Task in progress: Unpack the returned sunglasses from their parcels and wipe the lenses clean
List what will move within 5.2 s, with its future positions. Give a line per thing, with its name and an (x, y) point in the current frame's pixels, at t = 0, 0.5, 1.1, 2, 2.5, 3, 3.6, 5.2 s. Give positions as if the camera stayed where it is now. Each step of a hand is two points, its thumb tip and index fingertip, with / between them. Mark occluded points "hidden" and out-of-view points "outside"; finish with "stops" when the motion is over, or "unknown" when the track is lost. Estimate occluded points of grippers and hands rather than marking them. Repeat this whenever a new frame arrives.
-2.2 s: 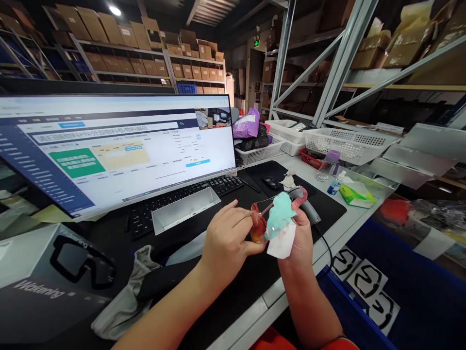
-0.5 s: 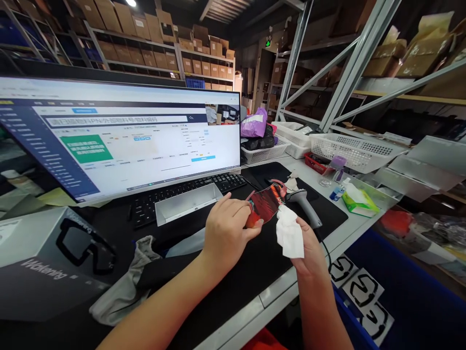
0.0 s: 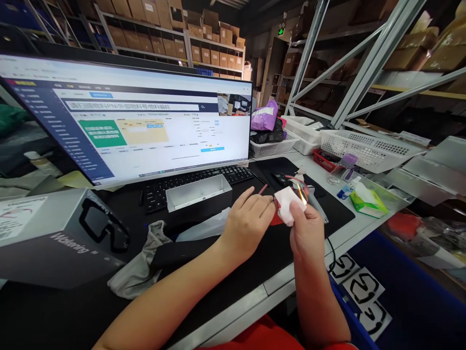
red mirrored sunglasses: (282, 202) (279, 195) (259, 231) (246, 229) (239, 220) (225, 188) (230, 194) (250, 211)
white cleaning tissue: (288, 203) (284, 196) (256, 218) (245, 227) (265, 224) (257, 204) (242, 205) hidden
left hand: (270, 209)/(274, 206) (272, 218)/(268, 196) (256, 207)/(282, 178) (239, 219)/(242, 211) (219, 212)/(229, 201) (204, 195)/(206, 187) (215, 193)/(216, 184) (226, 210)/(234, 199)
right hand: (285, 202)/(281, 205) (286, 191)/(280, 202) (249, 216)/(255, 216) (241, 226)/(255, 228) (263, 228)/(266, 224) (263, 199)/(252, 193) (241, 196)/(237, 188) unknown

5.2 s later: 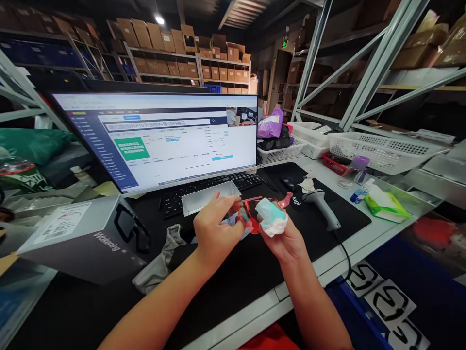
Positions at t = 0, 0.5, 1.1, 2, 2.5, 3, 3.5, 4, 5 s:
red mirrored sunglasses: (258, 213) (262, 214) (262, 215) (270, 223) (270, 223) (265, 221) (266, 220) (263, 214) (266, 219)
white cleaning tissue: hidden (259, 224) (262, 220) (264, 222) (284, 212) (265, 210) (263, 222) (274, 212) (264, 222)
left hand: (236, 213)/(243, 202) (239, 213)/(244, 204) (240, 213)/(245, 206) (246, 219)/(252, 211) (247, 218)/(253, 211) (241, 216)/(249, 209) (242, 218)/(249, 210) (239, 214)/(246, 209) (242, 218)/(249, 213)

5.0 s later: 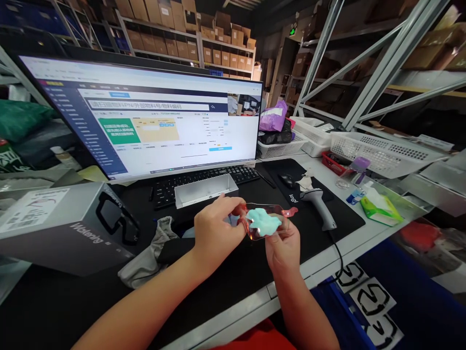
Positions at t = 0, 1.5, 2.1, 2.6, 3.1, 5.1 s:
red mirrored sunglasses: (265, 219) (267, 226) (269, 227) (266, 225) (266, 217) (210, 171)
white cleaning tissue: (263, 222) (274, 214) (278, 212) (260, 225) (259, 225) hidden
left hand: (239, 216)/(247, 211) (244, 219)/(251, 215) (243, 219)/(252, 214) (245, 220)/(250, 217) (239, 217)/(246, 213) (175, 185)/(179, 174)
right hand: (269, 228)/(270, 218) (278, 223)/(268, 221) (277, 225)/(270, 222) (258, 235)/(257, 235) (258, 236)/(258, 233) (267, 173)/(260, 137)

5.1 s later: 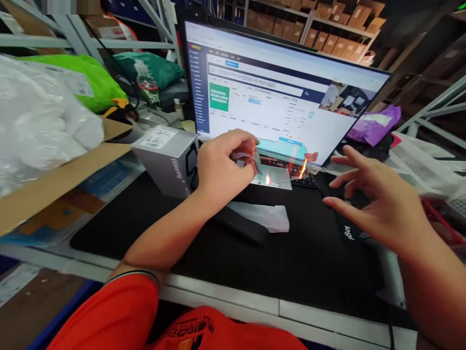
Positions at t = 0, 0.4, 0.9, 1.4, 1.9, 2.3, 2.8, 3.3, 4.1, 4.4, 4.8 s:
red mirrored sunglasses: (280, 162) (265, 156) (271, 180) (301, 183) (274, 204) (254, 198) (311, 193) (329, 198) (338, 201) (335, 203) (327, 248)
translucent plastic sleeve: (264, 216) (264, 216) (264, 216) (264, 216) (264, 216) (264, 216) (264, 216) (257, 196) (240, 149) (268, 218) (275, 219)
left hand: (242, 161)/(252, 153) (225, 157)/(235, 146) (246, 172)/(262, 160) (262, 185)/(263, 175) (224, 204)/(236, 204) (207, 189)/(223, 192) (257, 216)/(258, 211) unknown
right hand: (341, 192)/(360, 146) (296, 171)/(295, 141) (304, 182)/(291, 179) (330, 177)/(328, 174) (291, 199)/(285, 189) (272, 209)/(275, 205) (328, 217)/(330, 210) (348, 221)/(349, 218) (355, 222)/(357, 219) (355, 229)/(357, 225) (345, 284)/(344, 275)

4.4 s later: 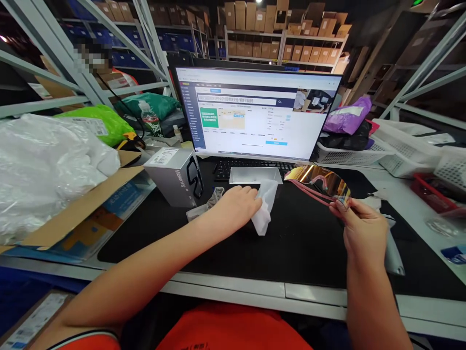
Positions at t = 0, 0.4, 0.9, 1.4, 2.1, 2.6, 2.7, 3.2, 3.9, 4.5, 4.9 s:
red mirrored sunglasses: (319, 184) (320, 224) (297, 217) (285, 214) (273, 245) (260, 247) (258, 249) (252, 246) (254, 230) (247, 237) (233, 242)
translucent plastic sleeve: (264, 206) (272, 207) (249, 199) (247, 204) (237, 197) (220, 205) (213, 202) (216, 191) (237, 203) (220, 220) (208, 219)
left hand: (251, 203)/(252, 208) (264, 202)/(262, 207) (244, 217)/(251, 218) (232, 225)/(239, 224) (238, 228)/(246, 230) (228, 229)/(232, 230) (240, 214)/(241, 212) (243, 222)/(248, 227) (221, 241)/(218, 245) (238, 255)/(244, 258) (210, 252)/(215, 260)
right hand: (337, 201)/(341, 199) (337, 250)/(338, 245) (310, 243)/(310, 239) (301, 236)/(301, 233) (288, 274)/(285, 268) (283, 261)/(276, 253) (281, 262)/(273, 254) (274, 256)/(265, 250) (265, 254)/(264, 252) (263, 261)/(255, 257) (260, 255)/(249, 249)

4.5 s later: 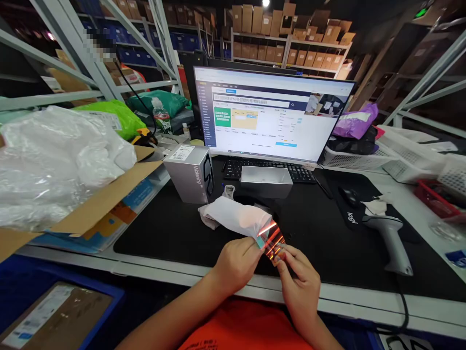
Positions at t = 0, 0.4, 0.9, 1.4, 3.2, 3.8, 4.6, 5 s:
red mirrored sunglasses: (264, 232) (252, 237) (258, 223) (264, 221) (315, 235) (280, 240) (286, 228) (291, 226)
translucent plastic sleeve: (237, 216) (228, 214) (250, 223) (258, 221) (315, 237) (283, 245) (295, 239) (296, 232)
grey cloth drawstring pouch: (210, 216) (210, 216) (210, 216) (210, 216) (243, 190) (245, 190) (246, 191) (255, 194)
left hand: (257, 249)/(262, 253) (233, 244)/(237, 252) (262, 270)/(267, 272) (265, 266)/(263, 268) (250, 211)/(266, 198) (249, 223)/(279, 206) (262, 213)/(294, 201) (265, 212)/(291, 197)
right hand: (280, 256)/(273, 251) (279, 249)/(269, 243) (271, 240)/(264, 234) (279, 234)/(268, 225) (315, 250)/(317, 257) (299, 253)/(293, 241) (299, 242)/(294, 230) (293, 236)/(290, 228)

